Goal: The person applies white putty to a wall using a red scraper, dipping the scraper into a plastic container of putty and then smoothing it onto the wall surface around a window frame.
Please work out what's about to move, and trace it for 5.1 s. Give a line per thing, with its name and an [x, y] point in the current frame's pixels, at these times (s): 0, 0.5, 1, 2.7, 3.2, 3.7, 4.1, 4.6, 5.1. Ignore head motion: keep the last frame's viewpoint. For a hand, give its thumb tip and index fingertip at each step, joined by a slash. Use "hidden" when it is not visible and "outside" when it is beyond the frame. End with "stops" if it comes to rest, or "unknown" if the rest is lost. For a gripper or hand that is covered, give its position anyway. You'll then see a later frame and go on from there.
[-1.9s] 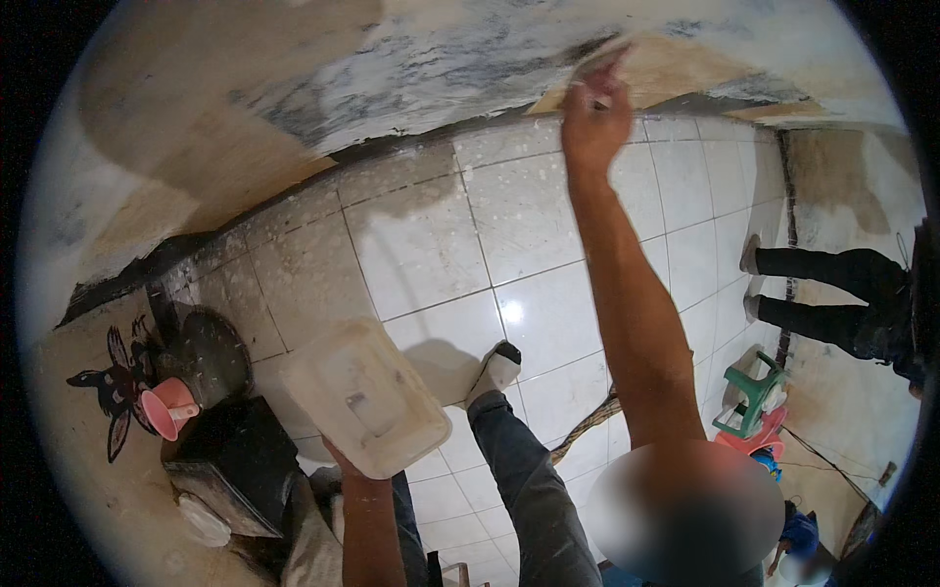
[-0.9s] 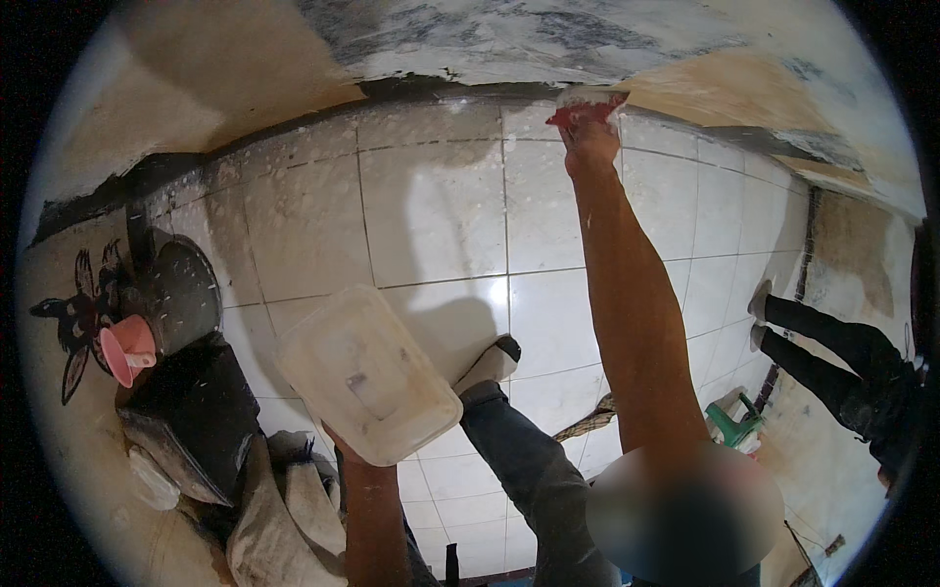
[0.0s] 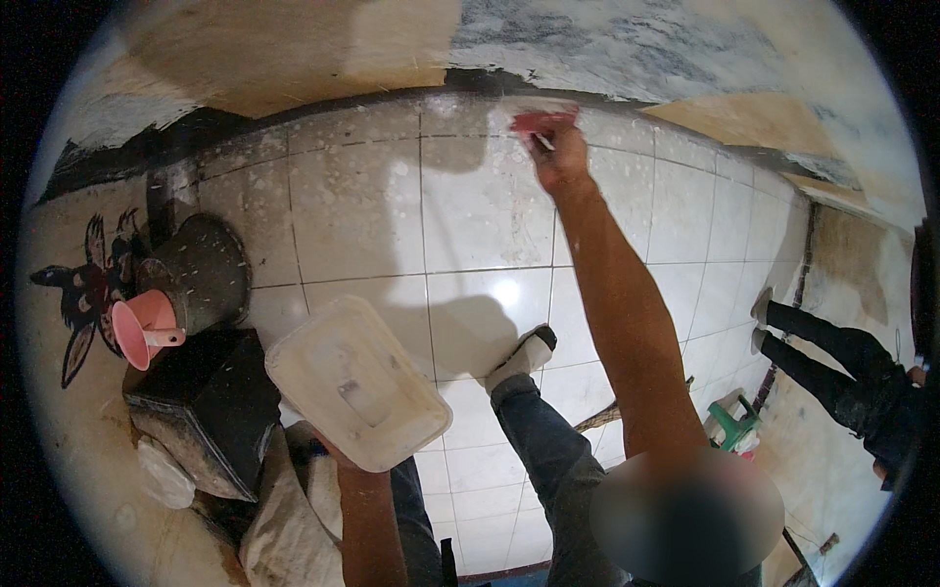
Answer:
red putty scraper: [543, 119] [471, 115] [526, 120] [433, 49] [620, 441] hidden hidden hidden hidden
rectangular plastic putty container: [358, 383] [386, 375] [390, 368] hidden [375, 490] hidden hidden hidden hidden
left hand: [301, 406]/[339, 350] [332, 391]/[375, 336] [321, 379]/[368, 337] unknown
right hand: [538, 115]/[527, 109] [477, 139]/[481, 114] [524, 122]/[516, 116] [424, 101]/[440, 89] [633, 462]/[640, 446] unknown

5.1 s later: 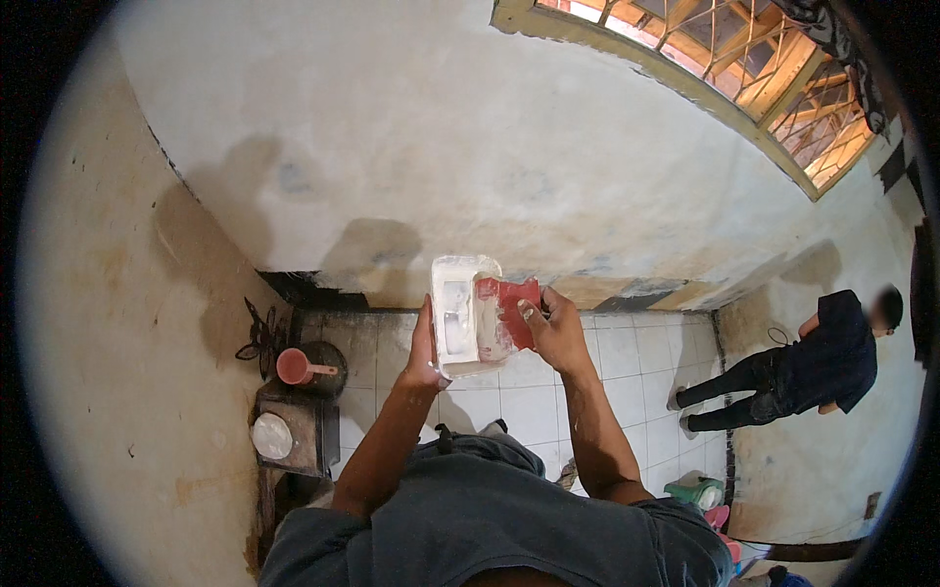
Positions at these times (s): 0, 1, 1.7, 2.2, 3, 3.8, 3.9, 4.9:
red putty scraper: [507, 314] [487, 348] [501, 338] [513, 338] [506, 338] [585, 277] [581, 277] [577, 265]
rectangular plastic putty container: [469, 329] [482, 352] [488, 347] [470, 345] [473, 341] [505, 339] [503, 341] [455, 371]
right hand: [524, 304]/[522, 304] [502, 343]/[500, 341] [519, 333]/[512, 334] [541, 335]/[532, 330] [535, 343]/[528, 333] [589, 287]/[590, 283] [587, 285]/[588, 282] [584, 271]/[584, 268]

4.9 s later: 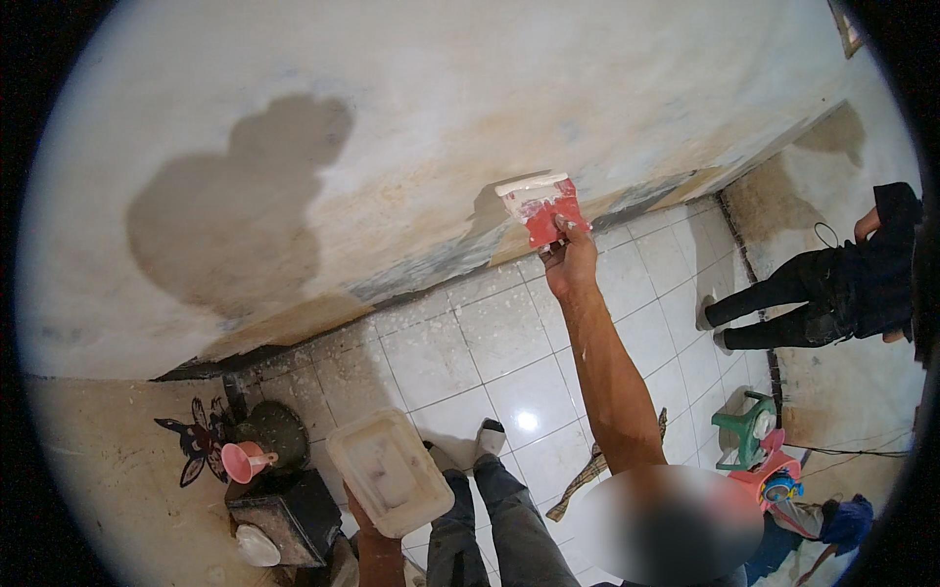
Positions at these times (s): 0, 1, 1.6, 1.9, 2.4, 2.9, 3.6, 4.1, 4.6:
red putty scraper: [543, 207] [530, 208] [516, 220] [584, 124] [515, 236] [534, 97] [537, 233] [606, 48] [563, 214]
rectangular plastic putty container: [389, 473] [394, 489] [395, 483] [394, 485] [389, 488] [377, 487] [372, 492] [385, 489] [390, 489]
left hand: [341, 474]/[368, 443] [347, 489]/[384, 456] [345, 481]/[380, 453] [349, 482]/[381, 453] [345, 486]/[367, 460] [326, 485]/[360, 455] [325, 495]/[346, 461] [339, 489]/[366, 459] [340, 486]/[371, 454]
right hand: [560, 217]/[558, 209] [548, 216]/[542, 209] [534, 213]/[532, 212] [617, 119]/[607, 113] [522, 242]/[524, 232] [573, 83]/[554, 88] [543, 236]/[547, 219] [642, 33]/[627, 34] [574, 233]/[571, 227]

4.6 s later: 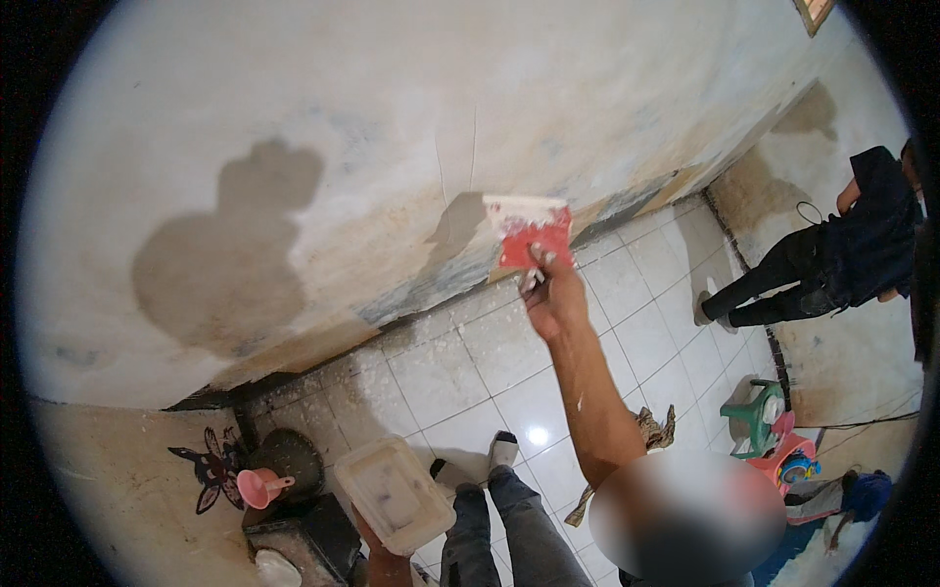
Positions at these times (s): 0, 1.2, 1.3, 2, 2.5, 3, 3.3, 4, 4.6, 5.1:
red putty scraper: [529, 232] [399, 230] [374, 267] [475, 191] [516, 141] [352, 274] [442, 258] [398, 267] [391, 291] [380, 212]
rectangular plastic putty container: [395, 496] [384, 506] [380, 509] [379, 510] [382, 507] [375, 511] [374, 511] [377, 508] [376, 513] [372, 516]
left hand: [348, 494]/[376, 465] [350, 516]/[368, 485] [348, 520]/[362, 489] [330, 512]/[352, 486] [339, 511]/[361, 482] [349, 538]/[350, 500] [333, 513]/[354, 489] [336, 515]/[352, 487] [336, 517]/[354, 491] [334, 523]/[353, 496]
right hand: [541, 248]/[538, 243] [377, 258]/[385, 248] [362, 298]/[366, 284] [504, 169]/[485, 183] [510, 156]/[519, 140] [342, 310]/[347, 301] [446, 251]/[446, 251] [393, 282]/[403, 278] [381, 315]/[386, 302] [362, 232]/[376, 233]

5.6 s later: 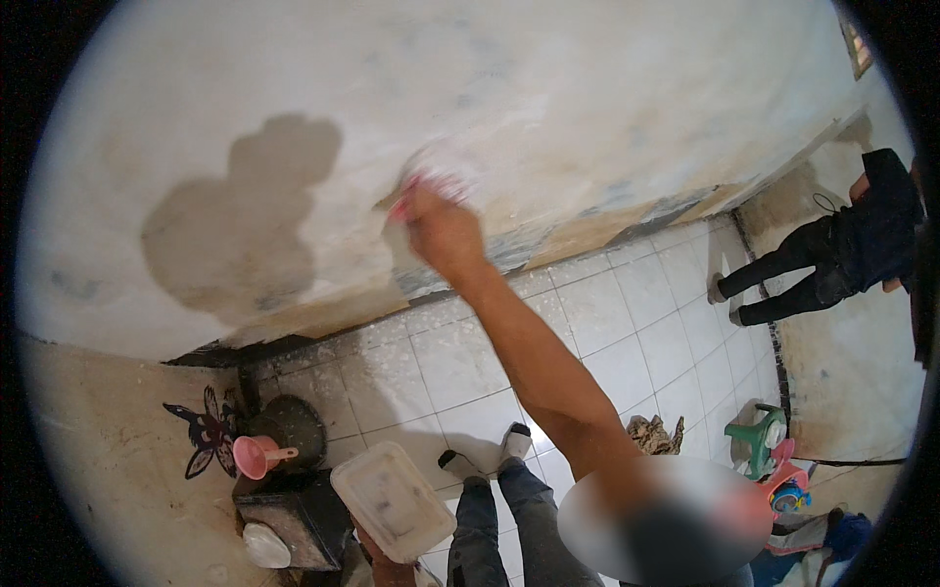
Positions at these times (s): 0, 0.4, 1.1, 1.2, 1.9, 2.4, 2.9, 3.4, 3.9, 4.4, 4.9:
red putty scraper: [430, 179] [487, 248] [482, 232] [444, 198] [491, 227] [436, 188] [565, 247] [534, 220] [343, 240] [526, 259] [377, 247]
rectangular plastic putty container: [392, 502] [391, 501] [391, 498] [395, 496] [392, 499] [391, 499] [386, 498] [380, 498] [373, 505] [372, 508] [378, 511]
left hand: [348, 508]/[368, 479] [345, 503]/[369, 479] [347, 503]/[366, 478] [350, 501]/[370, 477] [348, 505]/[368, 481] [352, 505]/[372, 481] [343, 502]/[365, 478] [335, 504]/[357, 476] [330, 515]/[353, 481] [336, 517]/[353, 488] [344, 511]/[358, 496]
right hand: [418, 223]/[424, 213] [493, 238]/[495, 246] [456, 255]/[462, 254] [419, 232]/[418, 218] [490, 224]/[494, 221] [416, 216]/[420, 218] [558, 253]/[564, 251] [521, 232]/[532, 223] [351, 277]/[361, 251] [524, 262]/[530, 250] [366, 268]/[377, 255]

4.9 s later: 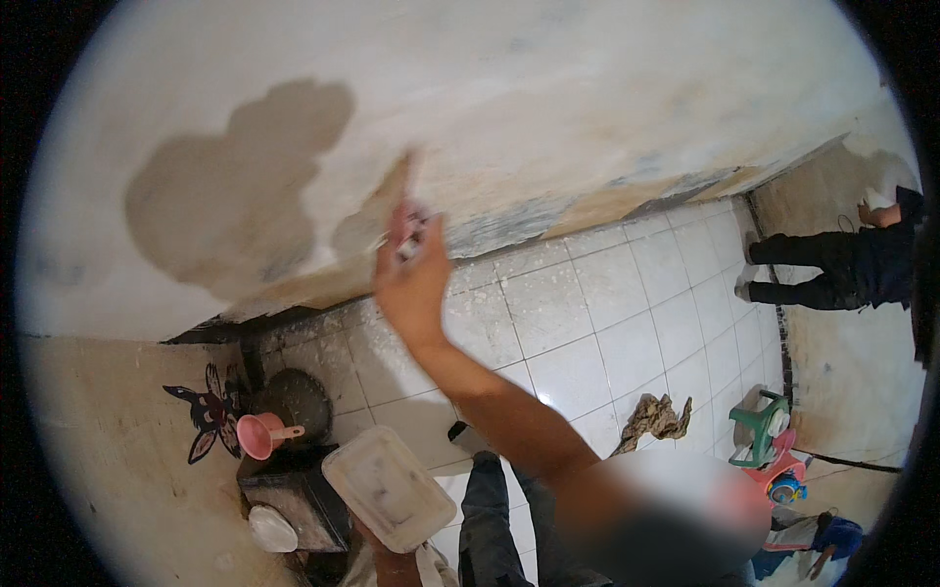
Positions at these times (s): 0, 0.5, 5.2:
red putty scraper: [407, 205] [555, 252] [543, 142]
rectangular plastic putty container: [389, 489] [418, 475] [441, 467]
left hand: [354, 488]/[369, 472] [406, 503]/[389, 465] [387, 475]/[410, 437]
right hand: [394, 229]/[406, 215] [568, 262]/[569, 257] [529, 186]/[533, 177]

